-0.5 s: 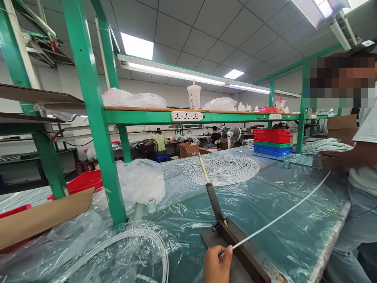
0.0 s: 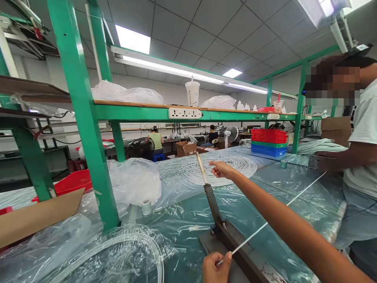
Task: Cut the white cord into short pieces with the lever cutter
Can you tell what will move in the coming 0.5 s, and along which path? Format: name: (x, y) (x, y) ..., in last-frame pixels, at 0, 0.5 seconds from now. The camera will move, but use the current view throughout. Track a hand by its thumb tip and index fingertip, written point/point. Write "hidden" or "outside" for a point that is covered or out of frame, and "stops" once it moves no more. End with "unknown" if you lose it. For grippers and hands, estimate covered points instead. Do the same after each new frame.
right hand: (208, 162)/(207, 167) (204, 155)/(200, 166)

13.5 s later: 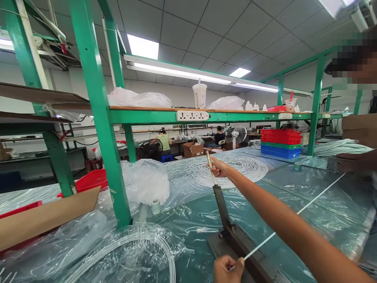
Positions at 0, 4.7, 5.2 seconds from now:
white cord: (300, 211) hidden (301, 225)
right hand: (211, 155)/(207, 165) (211, 259)/(214, 280) unknown

